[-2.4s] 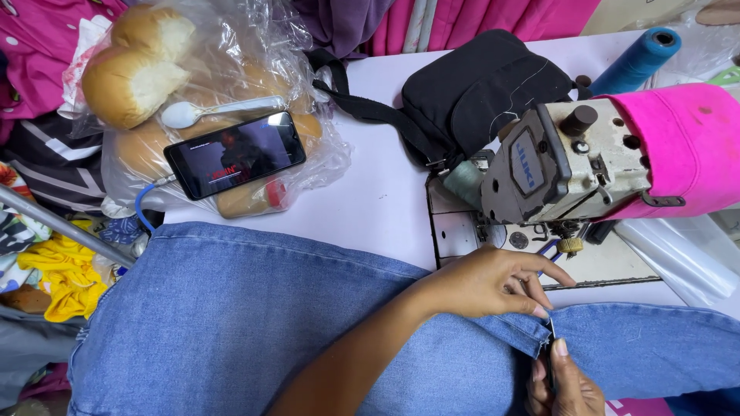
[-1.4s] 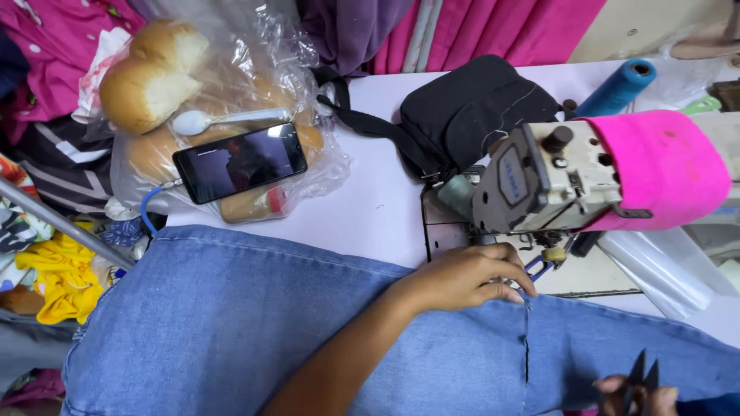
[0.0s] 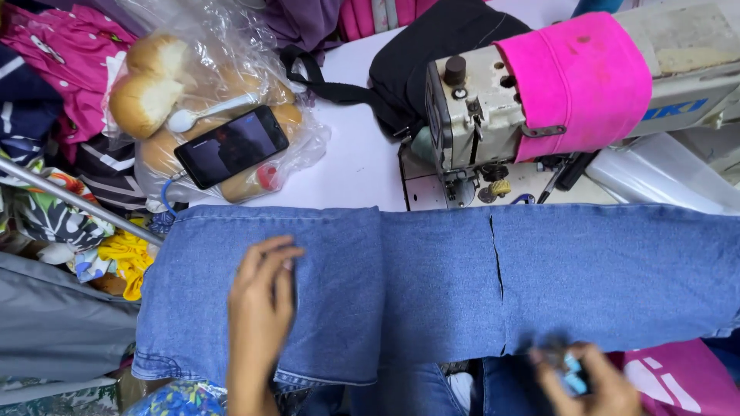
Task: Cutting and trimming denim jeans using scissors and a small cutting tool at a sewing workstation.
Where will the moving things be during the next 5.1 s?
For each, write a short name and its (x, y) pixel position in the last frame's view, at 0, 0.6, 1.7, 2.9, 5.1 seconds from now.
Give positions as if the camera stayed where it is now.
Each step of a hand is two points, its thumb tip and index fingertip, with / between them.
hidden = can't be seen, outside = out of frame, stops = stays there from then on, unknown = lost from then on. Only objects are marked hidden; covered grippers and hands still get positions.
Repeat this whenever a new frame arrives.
blue denim jeans: (387, 289) (386, 290) (367, 303) (374, 294) (380, 300)
black and teal thread snips: (567, 367) (527, 360) (548, 382) (535, 412) (662, 375)
left hand: (287, 267)/(308, 257) (478, 386)/(484, 366) (495, 383)/(485, 387) (481, 381)/(483, 388) (495, 364)/(492, 362)
right hand: (538, 353)/(560, 362) (509, 347)/(524, 347) (523, 374)/(525, 380) (528, 398)/(531, 392) (684, 346)/(671, 334)

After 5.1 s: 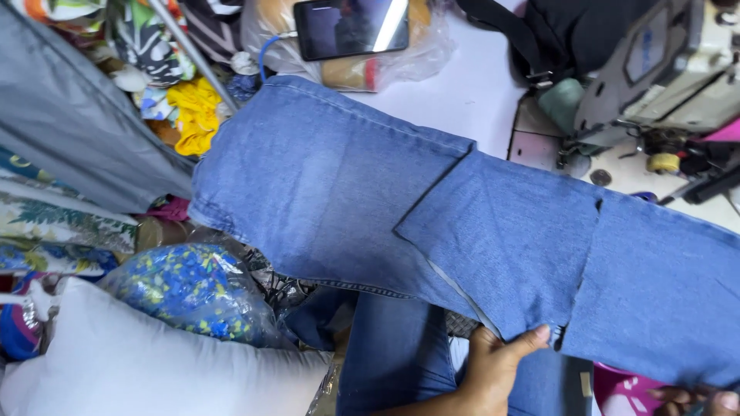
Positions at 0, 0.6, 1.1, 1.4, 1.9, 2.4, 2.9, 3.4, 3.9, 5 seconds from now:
black and teal thread snips: (697, 404) (533, 385) (541, 376) (542, 364) (544, 364) (543, 368) (537, 381) (536, 379) (535, 390) (536, 402)
left hand: (547, 329)/(540, 327) (536, 324)/(527, 316) (542, 329)/(525, 324) (540, 331)/(520, 336) (536, 322)/(528, 343) (534, 324)/(523, 358) (538, 326)/(518, 351) (535, 330)/(526, 326) (534, 335)/(530, 321) (535, 330)/(531, 321)
right hand: outside/(725, 373) (549, 380)/(512, 391) (556, 366)/(517, 373) (559, 349)/(522, 362) (560, 350)/(527, 366) (561, 355)/(523, 369) (551, 374)/(518, 395) (548, 373)/(520, 396) (547, 385)/(520, 412) (556, 397)/(515, 411)

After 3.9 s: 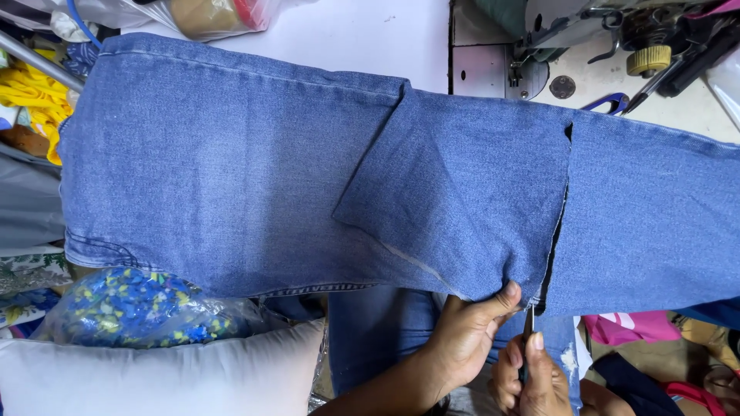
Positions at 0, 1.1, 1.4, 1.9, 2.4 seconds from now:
black and teal thread snips: (527, 341) (529, 353) (531, 356) (529, 337) (531, 335)
left hand: (518, 291)/(511, 274) (520, 292)/(514, 281) (517, 289)/(514, 270) (519, 297)/(507, 287) (518, 298)/(500, 294)
right hand: (538, 334)/(515, 366) (549, 344)/(510, 367) (549, 348)/(514, 371) (547, 322)/(503, 333) (547, 322)/(511, 343)

